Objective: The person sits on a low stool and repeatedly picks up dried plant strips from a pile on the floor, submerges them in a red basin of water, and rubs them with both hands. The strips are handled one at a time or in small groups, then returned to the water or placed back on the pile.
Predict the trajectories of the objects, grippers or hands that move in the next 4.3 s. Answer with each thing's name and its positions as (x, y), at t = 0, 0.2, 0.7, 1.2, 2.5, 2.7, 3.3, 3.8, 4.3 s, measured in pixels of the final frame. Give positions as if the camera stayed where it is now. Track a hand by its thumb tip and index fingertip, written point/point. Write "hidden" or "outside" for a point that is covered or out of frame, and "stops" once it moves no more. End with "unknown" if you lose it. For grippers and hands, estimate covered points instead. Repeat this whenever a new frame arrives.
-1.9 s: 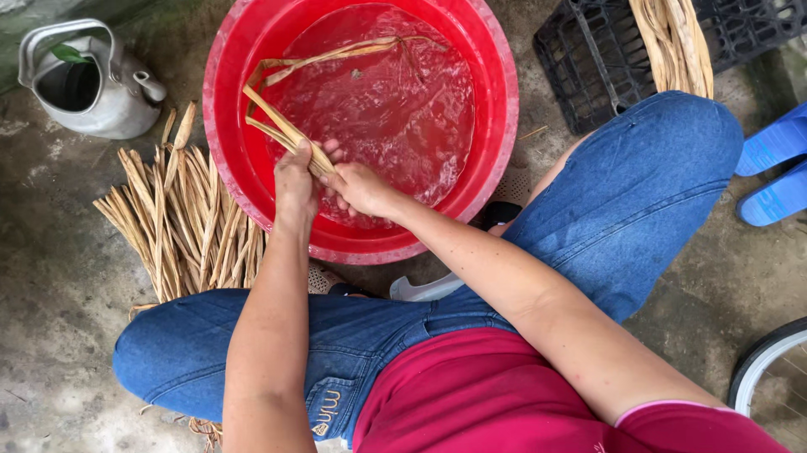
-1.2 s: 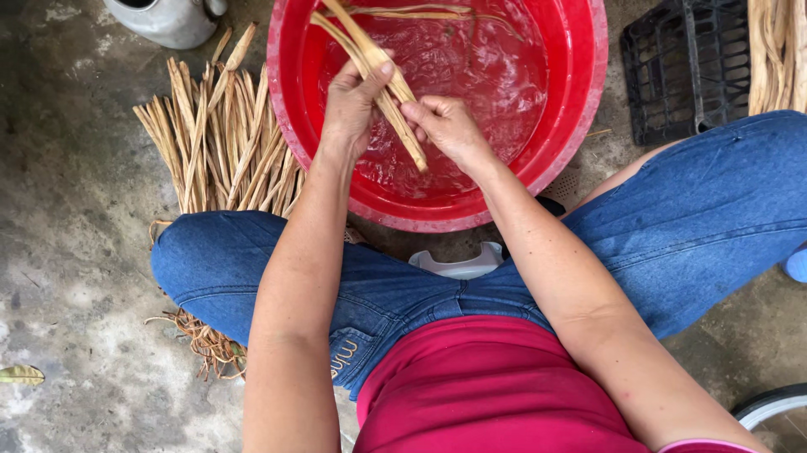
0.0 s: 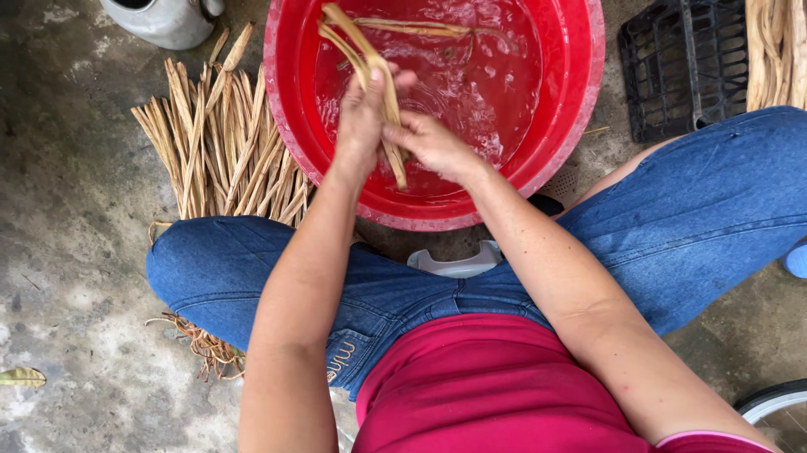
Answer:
small bunch of dried plant strips: (349, 38) (337, 49) (324, 10) (292, 40) (327, 27) (326, 35) (357, 55) (449, 112) outside
left hand: (370, 68)/(387, 66) (343, 62)/(367, 68) (368, 63)/(391, 67) (274, 41)/(302, 39) (407, 111)/(414, 131) (409, 111)/(415, 133) (406, 137)/(411, 146) (335, 154)/(347, 158) (249, 135)/(257, 125)
right hand: (388, 124)/(382, 136) (377, 132)/(381, 154) (401, 114)/(394, 135) (374, 162)/(386, 185) (409, 128)/(414, 130) (410, 131)/(414, 134) (390, 112)/(388, 126) (496, 62)/(490, 57) (436, 65)/(416, 83)

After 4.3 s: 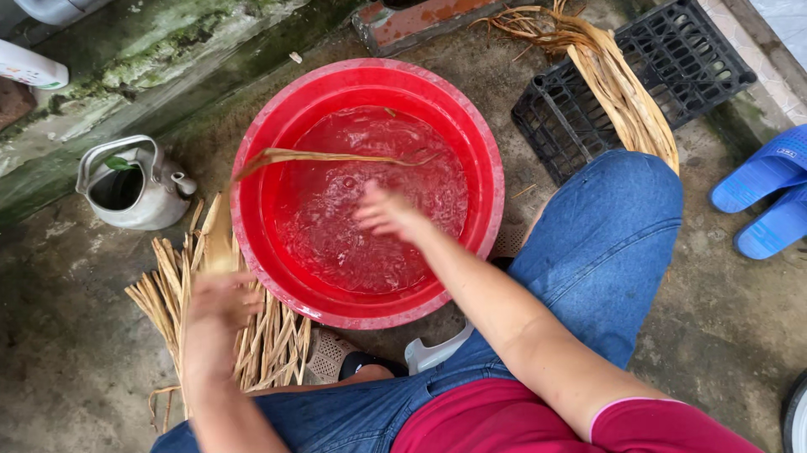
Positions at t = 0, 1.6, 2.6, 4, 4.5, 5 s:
small bunch of dried plant strips: (252, 166) (399, 178) hidden hidden hidden hidden
larger bunch of dried plant strips: hidden hidden hidden (180, 334) (187, 330) (79, 390)
left hand: (227, 281)/(233, 270) (353, 229)/(360, 234) (278, 224)/(285, 216) (201, 343)/(167, 346) (197, 351)/(192, 353) (96, 376)/(98, 369)
right hand: (374, 179)/(365, 195) (361, 269)/(364, 275) unknown

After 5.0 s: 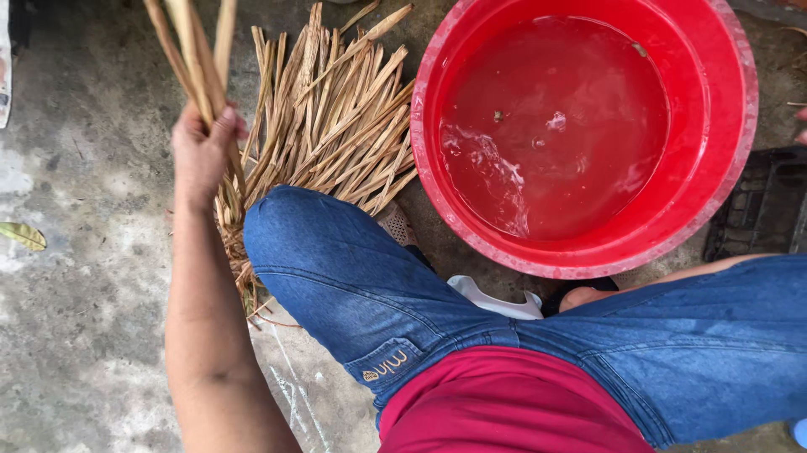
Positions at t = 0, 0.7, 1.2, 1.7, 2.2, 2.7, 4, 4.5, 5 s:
larger bunch of dried plant strips: (212, 107) (430, 122) (458, 93) (493, 65) (591, 61) (545, 82) (537, 93) (562, 141) (579, 101)
left hand: (231, 106)/(235, 101) (417, 156)/(414, 139) (337, 191)/(335, 174) (251, 207)/(253, 202) (303, 181)/(297, 145) (440, 197)/(439, 164) (508, 169)/(505, 176) (484, 198)/(493, 206) (453, 172)/(447, 177)
right hand: (756, 141)/(772, 121) (530, 178)/(525, 112) (668, 42)/(658, 34) (782, 22)/(768, 19) (589, 150)/(588, 133) (554, 175)/(567, 163) (507, 157)/(489, 159) (608, 144)/(596, 145) (540, 126)/(499, 135)

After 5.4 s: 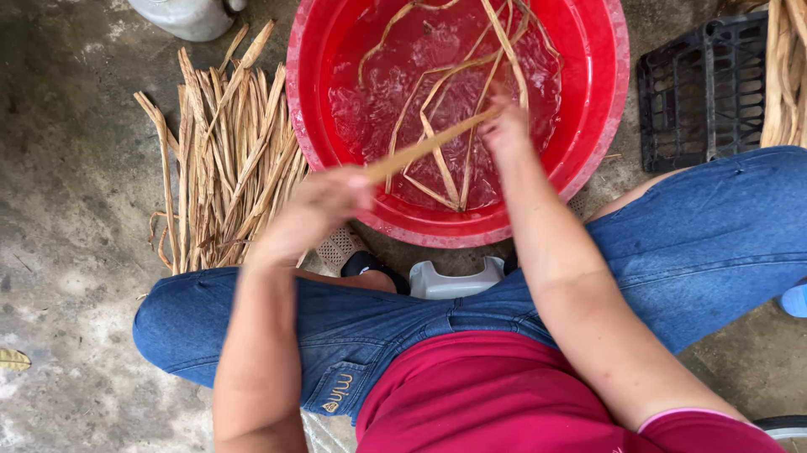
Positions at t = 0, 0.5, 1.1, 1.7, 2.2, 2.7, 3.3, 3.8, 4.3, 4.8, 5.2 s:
larger bunch of dried plant strips: (454, 107) (446, 84) (442, 80) (413, 117) (394, 78) (422, 80) (421, 62) (422, 96) (281, 69) (165, 95) (172, 27)
left hand: (357, 190)/(362, 202) (340, 141)/(345, 135) (397, 146)/(394, 126) (307, 151)/(323, 165) (62, 138)/(89, 133) (227, 100)/(247, 92) (393, 139)/(392, 143) (377, 180)/(380, 197) (30, 157)/(44, 149) outside (163, 80)/(168, 59)
right hand: (502, 98)/(488, 91) (434, 151)/(452, 143) (415, 99)/(404, 110) (543, 92)/(529, 94) (556, 70)/(537, 72) (451, 146)/(449, 149) (399, 123)/(396, 130) (467, 97)/(456, 109) (550, 74)/(541, 76) (347, 151)/(351, 111) (378, 132)/(380, 119)

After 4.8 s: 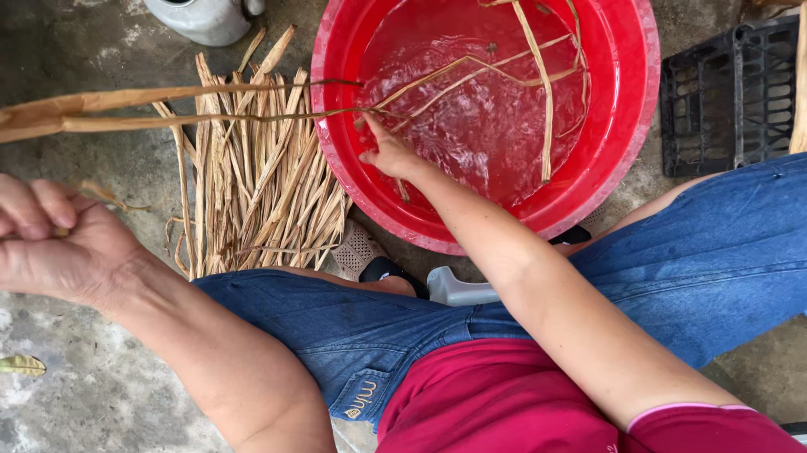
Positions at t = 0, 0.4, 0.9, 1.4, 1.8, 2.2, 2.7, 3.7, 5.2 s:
larger bunch of dried plant strips: (189, 103) (203, 36) (263, 48) (359, 86) (362, 96) (288, 111) (247, 45) (402, 115) (390, 83)
left hand: outside/(3, 227) (193, 90)/(198, 68) (284, 98)/(295, 89) (394, 143)/(394, 154) (398, 164)/(389, 175) (230, 139)/(239, 150) (229, 117)/(243, 122) (416, 170)/(412, 185) (413, 148)/(419, 151)
right hand: (364, 155)/(367, 114) (395, 135)/(395, 122) (405, 158)/(409, 145) (395, 141)/(388, 142) (408, 136)/(403, 144) (550, 79)/(544, 83) (433, 163)/(438, 166) (457, 111)/(450, 123) (420, 120)/(414, 129)

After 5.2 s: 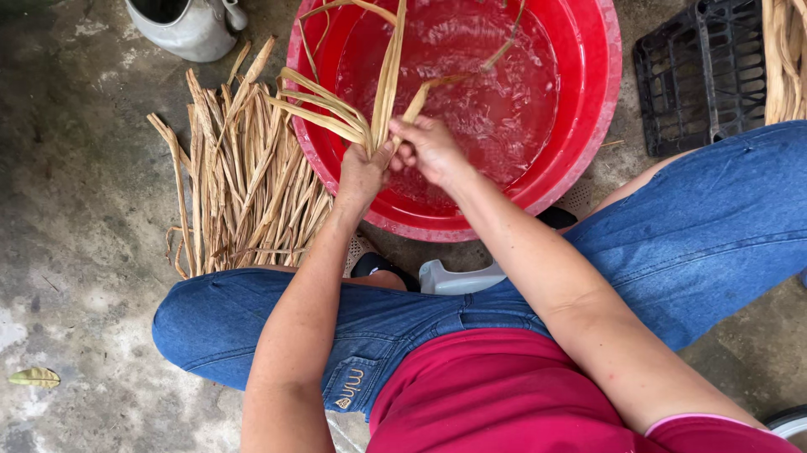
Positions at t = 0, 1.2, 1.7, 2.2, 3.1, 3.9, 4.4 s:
larger bunch of dried plant strips: (366, 82) (372, 107) (487, 112) (370, 47) (374, 60) (395, 66) (387, 42)
left hand: (393, 143)/(399, 146) (415, 181)/(404, 185) (390, 224)/(388, 237) (353, 158)/(356, 170) (386, 162)/(382, 159) (420, 159)/(413, 162) (421, 120)/(426, 129)
right hand: (397, 115)/(392, 125) (389, 138)/(384, 140) (539, 45)/(527, 41) (404, 95)/(397, 108) (418, 101)/(412, 113) (448, 141)/(453, 151) (410, 150)/(409, 160)

